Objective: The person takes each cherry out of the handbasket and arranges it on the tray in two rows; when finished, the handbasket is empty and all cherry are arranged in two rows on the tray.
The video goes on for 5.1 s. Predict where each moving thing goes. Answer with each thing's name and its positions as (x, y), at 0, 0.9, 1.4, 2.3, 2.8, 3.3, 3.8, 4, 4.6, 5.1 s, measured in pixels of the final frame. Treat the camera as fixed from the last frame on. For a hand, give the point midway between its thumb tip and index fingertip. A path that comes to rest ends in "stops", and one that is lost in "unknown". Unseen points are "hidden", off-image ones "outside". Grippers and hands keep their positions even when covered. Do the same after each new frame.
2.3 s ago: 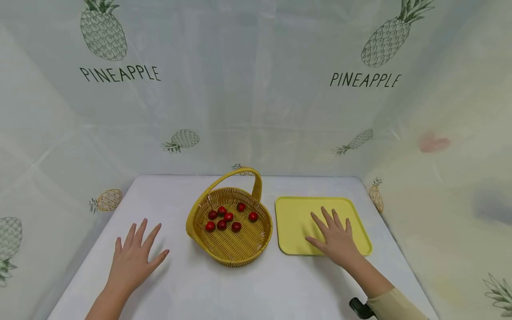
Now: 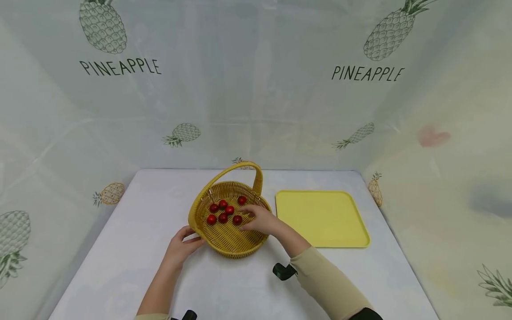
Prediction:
dark red cherry: (237, 220) (236, 220) (236, 220) (236, 221) (235, 222) (243, 219) (262, 211) (269, 209) (284, 206) (287, 205)
right hand: (239, 222) (235, 223) (236, 222) (234, 225) (233, 226) (241, 223) (262, 213) (269, 210) (285, 208) (289, 207)

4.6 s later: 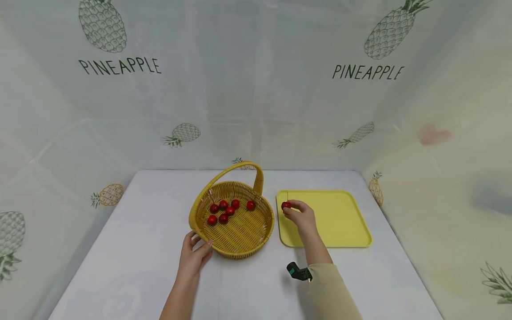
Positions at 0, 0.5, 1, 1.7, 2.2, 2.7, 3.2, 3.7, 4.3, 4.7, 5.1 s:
left hand: (203, 239) (203, 238) (203, 238) (203, 238) (204, 238) (205, 238) (199, 240) (189, 224) (195, 218) stops
right hand: (287, 208) (290, 207) (290, 204) (289, 203) (288, 203) (289, 202) (289, 199) (282, 201) (260, 210) (244, 216) (233, 220)

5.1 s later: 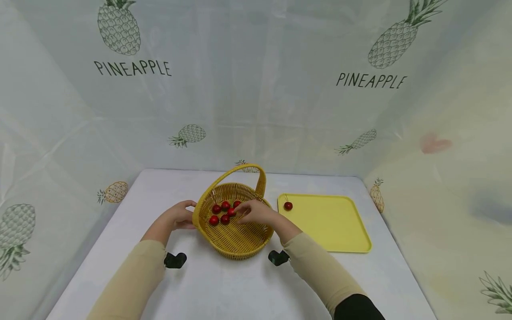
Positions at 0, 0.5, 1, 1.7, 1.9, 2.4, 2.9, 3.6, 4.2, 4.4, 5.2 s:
dark red cherry: (225, 220) (225, 220) (224, 219) (223, 222) (223, 224) (224, 228) (226, 231) (236, 229) (255, 228) (262, 226) (288, 215)
right hand: (235, 220) (229, 219) (223, 220) (221, 224) (221, 226) (223, 231) (225, 236) (234, 234) (254, 234) (261, 231) (289, 219)

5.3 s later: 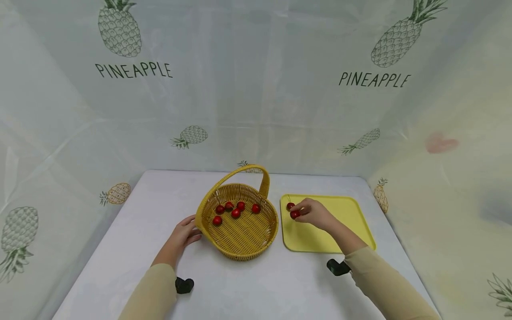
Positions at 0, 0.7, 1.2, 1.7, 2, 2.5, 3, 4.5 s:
right hand: (295, 218) (305, 214) (304, 213) (304, 212) (304, 211) (303, 211) (304, 209) (245, 212)

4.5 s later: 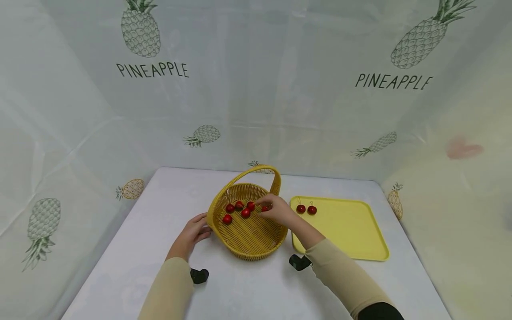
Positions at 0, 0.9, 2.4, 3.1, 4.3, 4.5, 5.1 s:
bright red cherry: (227, 220) (227, 220) (226, 220) (230, 217) (261, 221) (267, 222) (286, 218)
right hand: (256, 212) (231, 218) (224, 224) (228, 221) (260, 226) (267, 228) (286, 224)

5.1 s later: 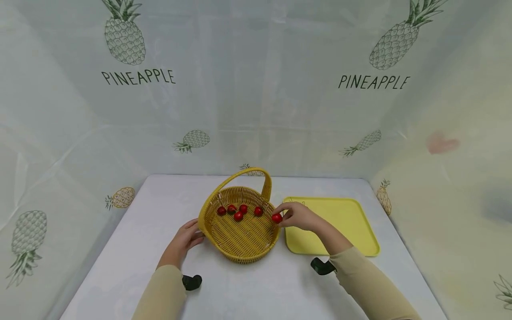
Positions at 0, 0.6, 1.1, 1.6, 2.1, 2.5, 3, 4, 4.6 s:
bright red cherry: (277, 218) (295, 214) (306, 213) (314, 211) (315, 209) (316, 210) (315, 210) (315, 211) hidden
right hand: (277, 223) (296, 218) (308, 216) (316, 214) (318, 212) (319, 212) (318, 212) (311, 202) (286, 204)

